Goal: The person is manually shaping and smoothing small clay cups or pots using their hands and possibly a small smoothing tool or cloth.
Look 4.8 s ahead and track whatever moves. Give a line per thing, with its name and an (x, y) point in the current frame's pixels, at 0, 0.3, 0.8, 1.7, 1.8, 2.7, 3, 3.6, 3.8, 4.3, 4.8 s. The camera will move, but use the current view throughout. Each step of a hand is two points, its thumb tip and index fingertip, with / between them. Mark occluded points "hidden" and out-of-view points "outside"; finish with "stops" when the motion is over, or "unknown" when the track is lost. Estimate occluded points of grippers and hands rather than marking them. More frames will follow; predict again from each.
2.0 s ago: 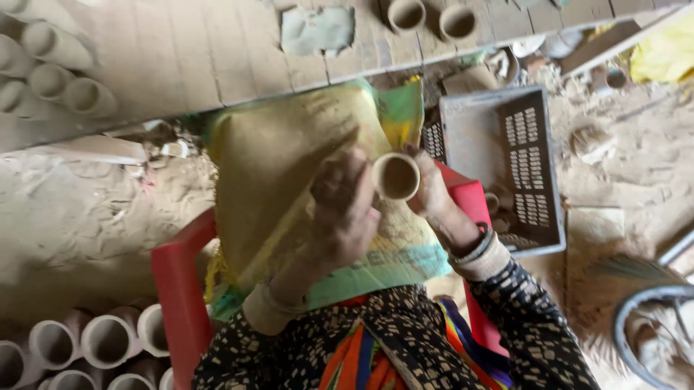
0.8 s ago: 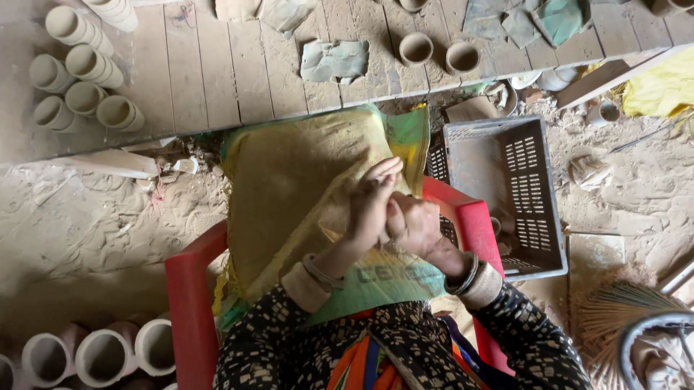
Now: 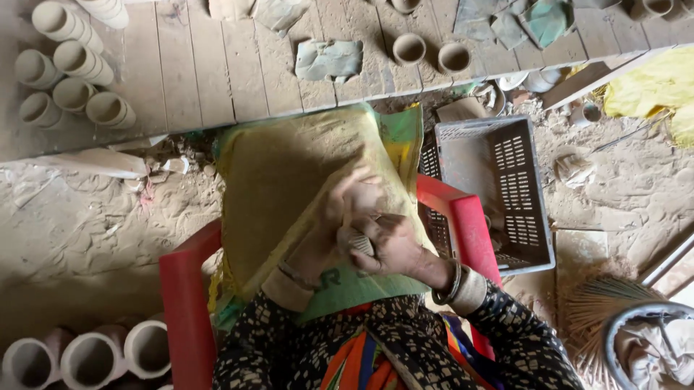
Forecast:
small clay cup: (358, 236) (393, 178) (375, 201) (368, 215) (373, 215) (369, 230) (370, 232) (372, 238) (435, 154) (377, 199) (423, 197)
pinkish-brown sandpaper piece: (363, 197) (315, 192) (349, 203) (352, 255) (349, 252) (360, 237) (348, 224) (322, 195) (314, 187) (351, 202) (328, 202)
left hand: (343, 174)/(358, 162) (265, 156)/(286, 166) (329, 179)/(338, 161) (339, 205)/(356, 219) (340, 201)/(355, 208) (365, 187)/(370, 167) (369, 183)/(378, 166) (333, 159)/(334, 154) (309, 157)/(313, 159) (338, 174)/(351, 147) (303, 185)/(320, 161)
right hand: (353, 248)/(356, 219) (391, 201)/(397, 168) (375, 216)/(378, 189) (355, 224)/(374, 195) (365, 220)/(380, 205) (365, 226)/(362, 221) (367, 218)/(360, 221) (360, 258)/(373, 246) (427, 167)/(441, 145) (364, 228)/(364, 202) (437, 167)/(401, 184)

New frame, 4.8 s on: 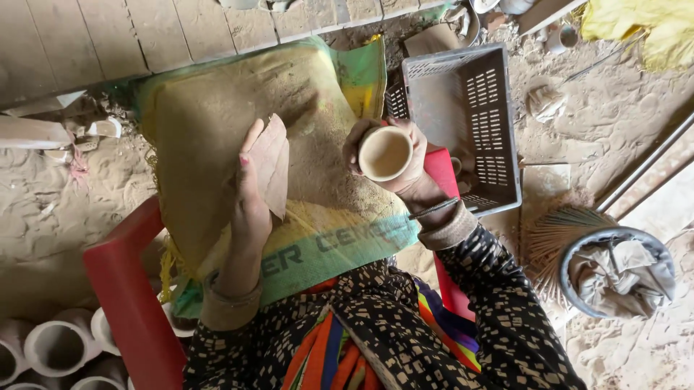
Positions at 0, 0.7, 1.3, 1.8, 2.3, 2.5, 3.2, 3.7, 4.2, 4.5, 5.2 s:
small clay cup: (385, 153) (378, 144) (367, 144) (368, 141) (374, 142) (369, 142) (364, 146) (362, 143) (370, 141) (373, 145) (359, 151)
pinkish-brown sandpaper piece: (274, 171) (293, 165) (309, 155) (324, 155) (295, 155) (299, 155) (305, 158) (321, 175) (341, 175) (291, 170) (314, 165)
left hand: (238, 155)/(259, 122) (296, 180)/(292, 140) (340, 180)/(351, 161) (364, 172)/(370, 154) (302, 170)/(315, 141) (321, 176)/(327, 153) (352, 177)/(362, 156) (359, 189)/(370, 165) (337, 184)/(355, 164) (285, 178)/(292, 148) (370, 187)/(377, 152)
right hand: (398, 116)/(359, 140) (401, 97)/(354, 126) (386, 112)/(351, 121) (362, 134)/(356, 130) (374, 123)/(365, 119) (390, 115)/(353, 124) (363, 128)/(355, 128) (362, 131)/(352, 131) (358, 133)/(361, 124) (392, 112)/(359, 121) (360, 133)/(346, 138)

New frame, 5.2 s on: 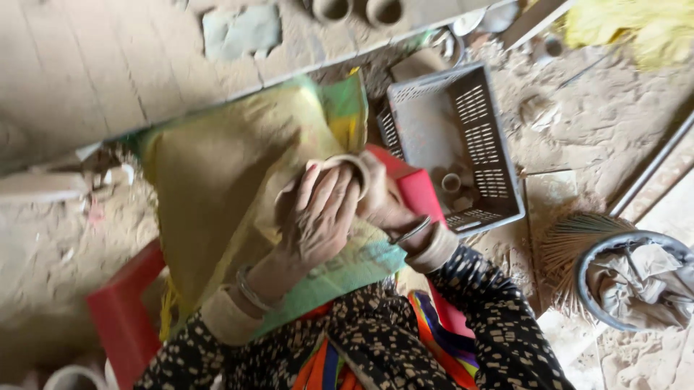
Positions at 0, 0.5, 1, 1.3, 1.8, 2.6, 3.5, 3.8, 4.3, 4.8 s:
small clay cup: (347, 177) (345, 181) (351, 172) (356, 173) (354, 175) (358, 185) (352, 195) (360, 183) (350, 190) (342, 192)
pinkish-brown sandpaper piece: (298, 195) (300, 204) (303, 205) (309, 198) (306, 196) (312, 194) (308, 214) (321, 196) (316, 203) (306, 206)
left hand: (354, 210)/(357, 177) (346, 204)/(354, 183) (351, 210)/(355, 182) (351, 199)/(359, 179) (348, 195)/(356, 180) (359, 211)/(354, 187) (355, 217)/(365, 205) (364, 203)/(367, 187) (354, 208)/(361, 190) (344, 204)/(354, 192)
right hand: (347, 160)/(334, 165) (340, 174)/(331, 166) (343, 169)/(338, 167) (374, 150)/(354, 154) (371, 156)/(350, 162) (364, 159)/(339, 167) (347, 191)/(348, 173) (374, 166)/(350, 172) (362, 171)/(339, 175) (354, 171)/(336, 177)

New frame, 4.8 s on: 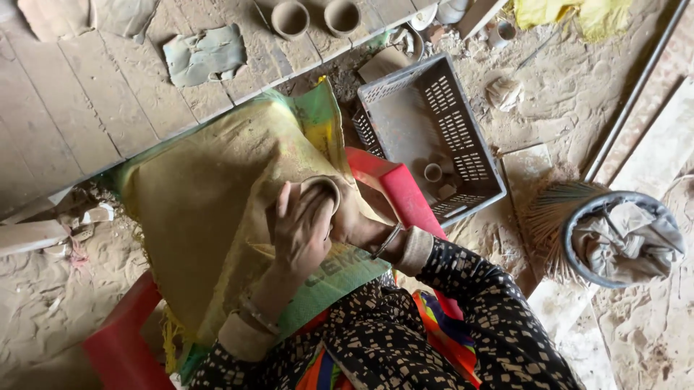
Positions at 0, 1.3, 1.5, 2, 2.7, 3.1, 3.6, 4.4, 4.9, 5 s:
small clay cup: (321, 195) (284, 216) (286, 226) (293, 215) (292, 210) (290, 207) (297, 217) (310, 235) (354, 136) (311, 181)
pinkish-brown sandpaper piece: (284, 214) (284, 228) (275, 231) (303, 232) (290, 226) (282, 224) (282, 217) (283, 208) (228, 195) (265, 198)
left hand: (322, 207)/(330, 194) (299, 218)/(298, 184) (255, 186)/(273, 167) (326, 234)/(319, 205) (297, 212)/(294, 192) (270, 194)/(272, 168) (276, 192)/(278, 175) (209, 182)/(216, 155) (199, 188)/(201, 149) (193, 184)/(194, 150)
right hand: (330, 173)/(313, 180) (283, 205)/(282, 209) (282, 217)/(280, 203) (288, 213)/(287, 219) (285, 221)/(276, 228) (281, 206)/(279, 194) (308, 217)/(300, 214) (311, 244)/(303, 214) (345, 160)/(361, 113) (334, 207)/(317, 174)

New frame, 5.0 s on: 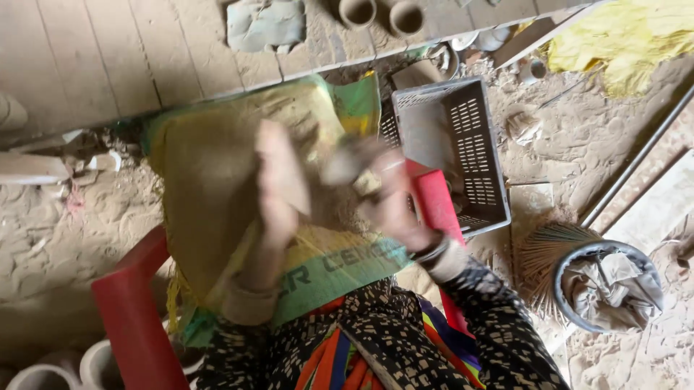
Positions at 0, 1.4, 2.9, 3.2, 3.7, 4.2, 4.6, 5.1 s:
small clay cup: (345, 164) (358, 147) (347, 149) (343, 154) (340, 156) (358, 159) (346, 159) (355, 159)
pinkish-brown sandpaper piece: (292, 173) (269, 189) (331, 190) (330, 186) (303, 186) (319, 186) (333, 185) (327, 188)
left hand: (228, 144)/(233, 113) (238, 177)/(254, 147) (366, 196)/(362, 159) (357, 187)/(344, 158) (345, 188)/(349, 163) (361, 183)/(363, 161) (345, 189)/(342, 189) (357, 181)/(357, 164)
right hand: (358, 193)/(355, 156) (370, 119)/(335, 133) (368, 127)/(342, 132) (352, 140)/(332, 142) (342, 142)/(337, 137) (358, 141)/(350, 142) (358, 142)/(335, 142) (355, 146)/(343, 140)

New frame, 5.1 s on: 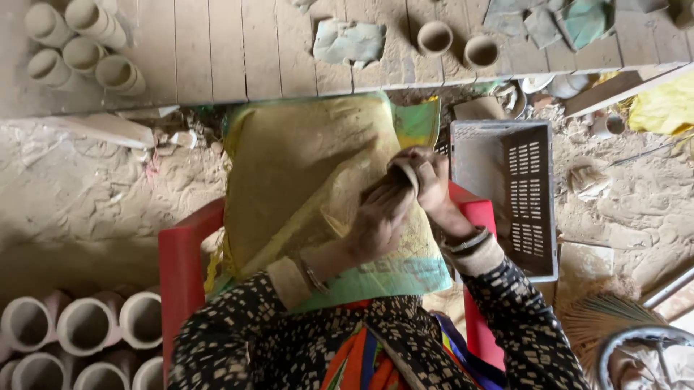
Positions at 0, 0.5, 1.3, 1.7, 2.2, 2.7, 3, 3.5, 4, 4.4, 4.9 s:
small clay cup: (404, 175) (416, 181) (402, 190) (410, 189) (399, 171) (399, 192) (416, 182) (408, 179) (417, 175) (464, 140) (388, 170)
pinkish-brown sandpaper piece: (375, 195) (386, 200) (359, 182) (383, 207) (369, 187) (351, 179) (394, 201) (388, 202) (398, 202) (330, 159) (349, 186)
left hand: (404, 194)/(407, 178) (415, 202)/(421, 192) (400, 200)/(402, 194) (412, 203)/(414, 209) (405, 200)/(406, 184) (386, 212)/(402, 206) (417, 215)/(423, 212) (413, 197)/(412, 162) (422, 215)/(420, 182) (312, 144)/(325, 144) (331, 169)/(344, 132)
right hand: (407, 163)/(396, 156) (405, 170)/(414, 157) (405, 168)/(394, 167) (411, 168)/(409, 159) (403, 161)/(389, 157) (402, 172)/(395, 170) (427, 178)/(422, 166) (417, 171)/(404, 164) (426, 154)/(414, 151) (461, 147)/(479, 116) (381, 188)/(388, 155)

